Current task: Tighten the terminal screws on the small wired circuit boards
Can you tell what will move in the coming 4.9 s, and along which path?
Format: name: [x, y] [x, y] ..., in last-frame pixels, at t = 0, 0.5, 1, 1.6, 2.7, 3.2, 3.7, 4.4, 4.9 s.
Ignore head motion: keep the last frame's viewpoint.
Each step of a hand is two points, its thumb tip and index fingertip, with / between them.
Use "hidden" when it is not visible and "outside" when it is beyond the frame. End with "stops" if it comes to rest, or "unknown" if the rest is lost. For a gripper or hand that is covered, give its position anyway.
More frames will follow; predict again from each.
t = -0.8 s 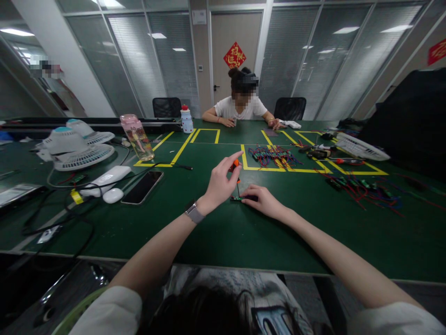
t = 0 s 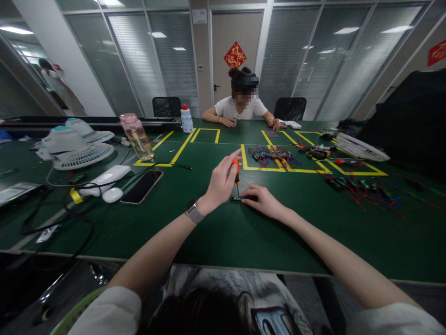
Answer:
left hand: [237, 166]/[243, 151] [241, 168]/[244, 153] [245, 169]/[246, 162] [236, 163]/[245, 156] [239, 166]/[245, 156] [235, 165]/[244, 153] [238, 166]/[244, 152] [240, 166]/[246, 156] [237, 165]/[246, 158]

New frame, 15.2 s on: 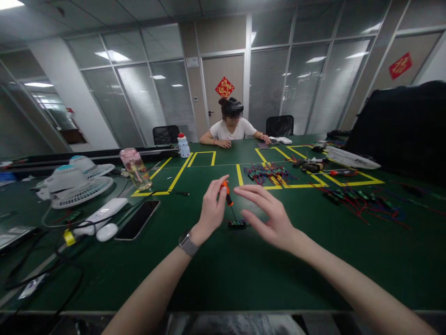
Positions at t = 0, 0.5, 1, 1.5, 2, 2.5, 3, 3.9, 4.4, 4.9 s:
orange and black screwdriver: [228, 197] [230, 200] [232, 200] [231, 199] [230, 198] [232, 202] [235, 206] [234, 199] stops
left hand: [225, 189]/[229, 178] [232, 191]/[236, 183] [235, 192]/[238, 183] [230, 190]/[237, 178] [230, 189]/[235, 177] [235, 188]/[231, 185] [237, 189]/[233, 183] [235, 185]/[241, 180] [234, 193]/[236, 185] [231, 192]/[236, 184]
right hand: [248, 216]/[238, 198] [237, 228]/[236, 223] [241, 228]/[235, 224] stops

